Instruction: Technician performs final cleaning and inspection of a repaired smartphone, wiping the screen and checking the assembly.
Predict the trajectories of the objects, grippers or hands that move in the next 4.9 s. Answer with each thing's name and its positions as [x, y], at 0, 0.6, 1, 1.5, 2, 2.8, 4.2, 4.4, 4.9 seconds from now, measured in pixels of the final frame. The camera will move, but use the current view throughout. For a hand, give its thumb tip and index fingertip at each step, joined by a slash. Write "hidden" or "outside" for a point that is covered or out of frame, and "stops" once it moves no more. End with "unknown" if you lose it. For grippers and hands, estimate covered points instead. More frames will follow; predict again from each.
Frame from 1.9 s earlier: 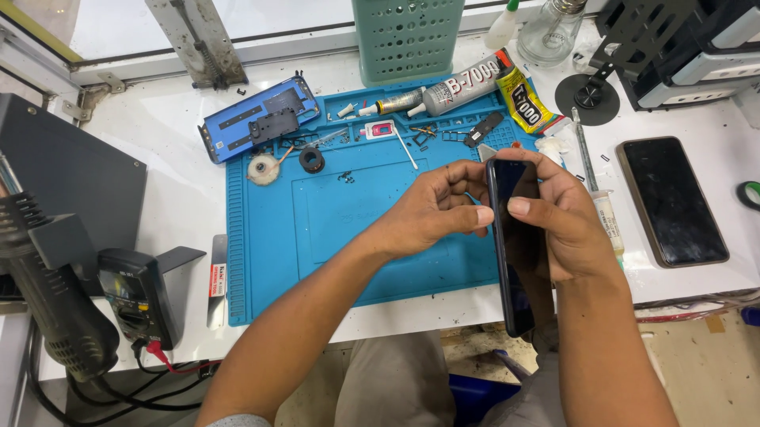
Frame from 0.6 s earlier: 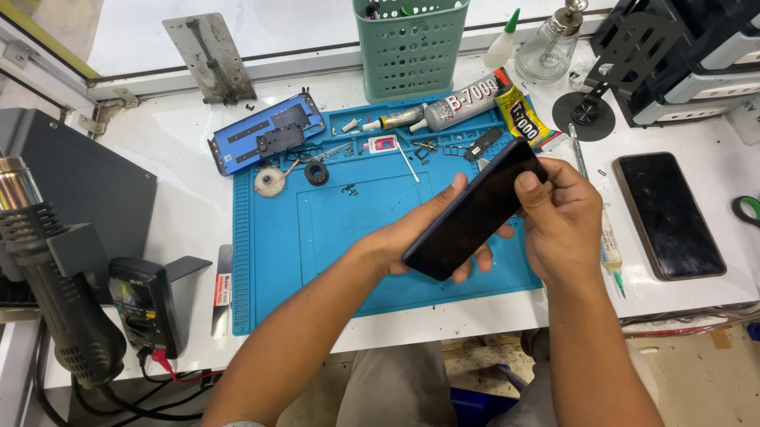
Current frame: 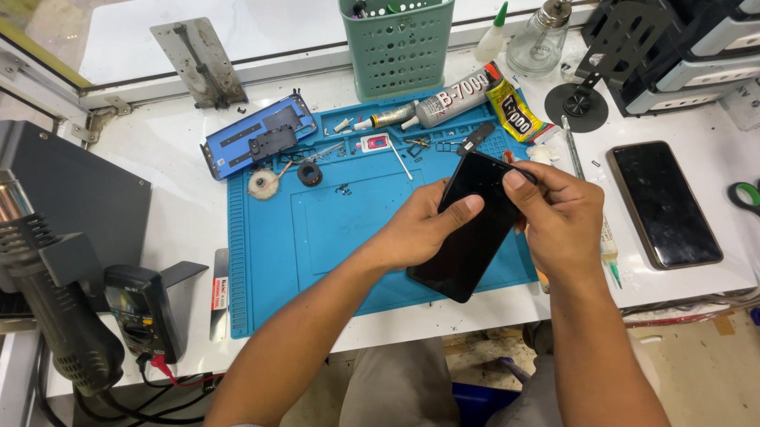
black smartphone with dark frame: [471, 227] [454, 206] [445, 203] [454, 209] [447, 225] [442, 231] [440, 156] [431, 156] [432, 164]
left hand: [482, 194]/[481, 215] [451, 169]/[458, 183] [448, 163]/[461, 177] [457, 183]/[455, 170] [452, 164]/[439, 164] [452, 173]/[439, 174] [441, 155]/[448, 159] [430, 155]/[437, 154] [450, 163]/[429, 184]
right hand: [509, 174]/[507, 171] [548, 167]/[509, 154] [508, 199]/[505, 151] [491, 239]/[488, 228] [483, 254]/[479, 253] [477, 259]/[465, 249] [469, 212]/[449, 219] [450, 216]/[434, 220] [463, 215]/[455, 204]

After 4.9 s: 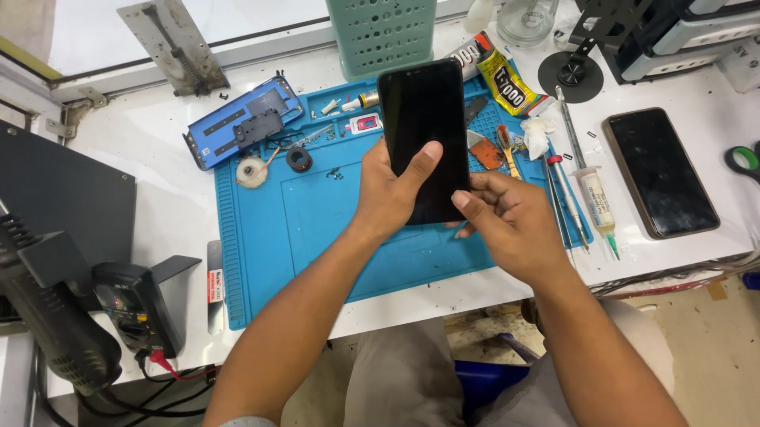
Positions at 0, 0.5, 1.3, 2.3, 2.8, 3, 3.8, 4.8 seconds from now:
black smartphone with dark frame: [425, 142] [400, 177] [409, 189] [399, 184] [399, 184] [398, 187] [397, 191] [403, 192]
small white tissue wad: [537, 135] [537, 135] [544, 130] outside outside outside [373, 175] [377, 187]
left hand: [443, 140]/[422, 163] [377, 121]/[440, 123] [382, 122]/[449, 136] [347, 116]/[434, 118] [342, 120]/[427, 108] [338, 122]/[422, 104] [332, 126]/[409, 107] [334, 130]/[411, 105]
right hand: [459, 194]/[450, 183] [472, 202]/[459, 196] [564, 141]/[557, 107] outside outside outside [385, 192]/[366, 184] [377, 212]/[362, 202]

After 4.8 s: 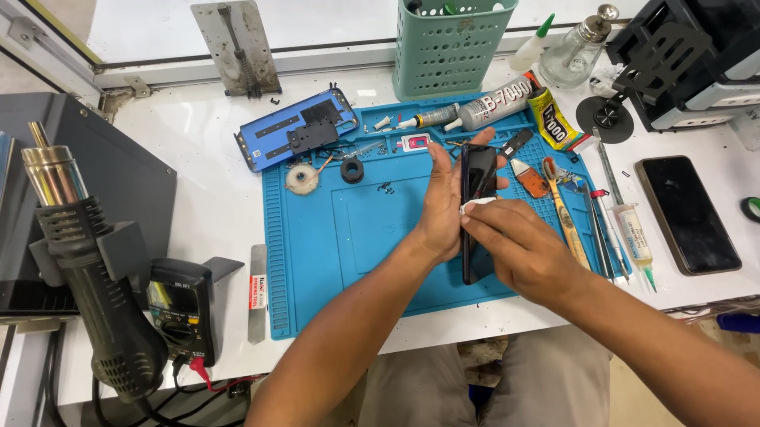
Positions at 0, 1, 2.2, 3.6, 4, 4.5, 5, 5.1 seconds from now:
black smartphone with dark frame: [479, 213] [473, 211] [468, 204] [471, 196] [471, 200] [479, 196] [498, 201] [498, 202]
small white tissue wad: [474, 206] [470, 232] [469, 221] [492, 253] [526, 250] [507, 256] [532, 264] [536, 261]
left hand: [424, 148]/[488, 132] [422, 148]/[480, 134] [422, 139]/[475, 128] [418, 136]/[465, 127] [426, 134]/[475, 130] [430, 129]/[482, 123] [454, 135]/[523, 140] [459, 140]/[531, 150]
right hand: [479, 231]/[459, 220] [475, 250]/[458, 244] [472, 238]/[453, 233] [494, 262]/[483, 260] [524, 258]/[516, 259] [508, 263]/[498, 262] [535, 269]/[537, 264] [538, 265]/[541, 261]

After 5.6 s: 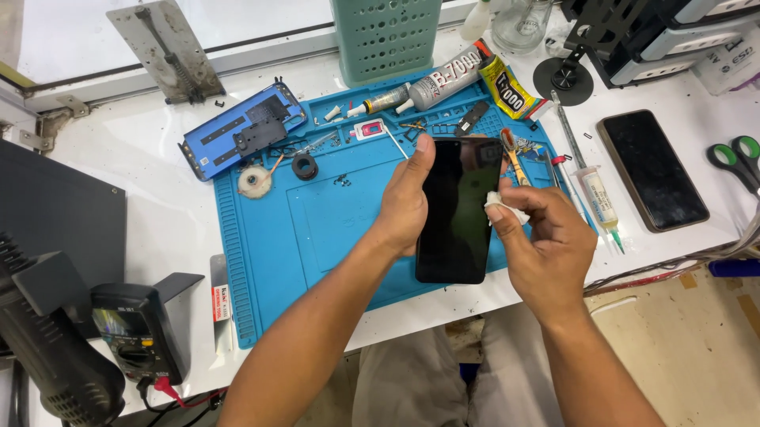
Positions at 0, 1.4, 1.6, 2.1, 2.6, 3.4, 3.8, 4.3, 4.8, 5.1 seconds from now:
black smartphone with dark frame: [457, 210] [451, 221] [449, 223] [450, 223] [444, 218] [441, 211] [443, 209] [447, 211] [445, 212] [446, 205]
small white tissue wad: [501, 206] [433, 223] [428, 269] [438, 214] [432, 192] [446, 146] [441, 246] [459, 168] [461, 213] [449, 240]
left hand: [426, 143]/[476, 155] [397, 138]/[488, 140] [400, 138]/[490, 146] [398, 138]/[490, 146] [391, 134]/[478, 142] [394, 128]/[472, 128] [396, 131]/[478, 136] [405, 134]/[476, 134] [413, 129]/[477, 170] [415, 125]/[477, 166]
right hand: [494, 205]/[504, 195] [440, 235]/[426, 234] [437, 279]/[423, 272] [449, 222]/[438, 223] [441, 205]/[428, 206] [457, 147]/[444, 151] [451, 254]/[437, 253] [470, 175]/[458, 178] [468, 227]/[457, 227] [466, 241]/[452, 245]

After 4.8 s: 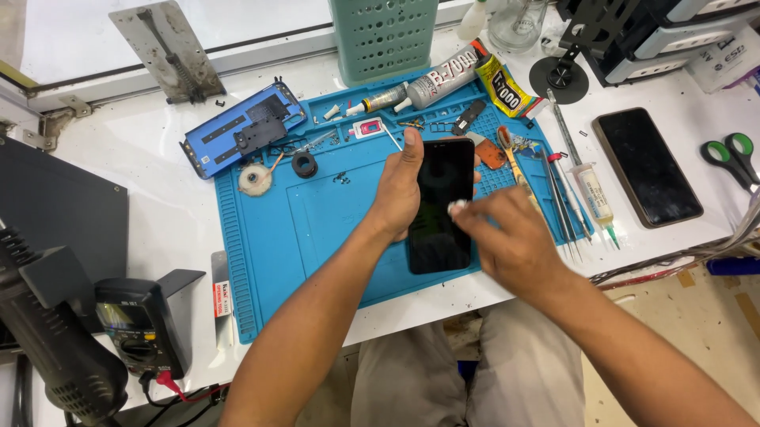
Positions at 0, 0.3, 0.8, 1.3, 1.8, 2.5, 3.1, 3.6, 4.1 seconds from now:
small white tissue wad: [457, 208] [445, 234] [465, 153] [464, 240] [454, 250] [464, 247] [432, 257] [427, 273] [469, 249]
left hand: [410, 125]/[472, 165] [412, 121]/[472, 162] [419, 133]/[421, 180] [427, 120]/[467, 166] [420, 124]/[466, 157] [403, 128]/[460, 153] [395, 125]/[449, 137] [393, 124]/[446, 133] [387, 124]/[460, 146]
right hand: [463, 221]/[453, 222] [462, 236]/[448, 240] [479, 155]/[466, 163] [480, 244]/[464, 249] [473, 246]/[454, 250] [469, 251]/[462, 249] [437, 262]/[428, 251] [432, 271]/[427, 267] [473, 249]/[469, 236]

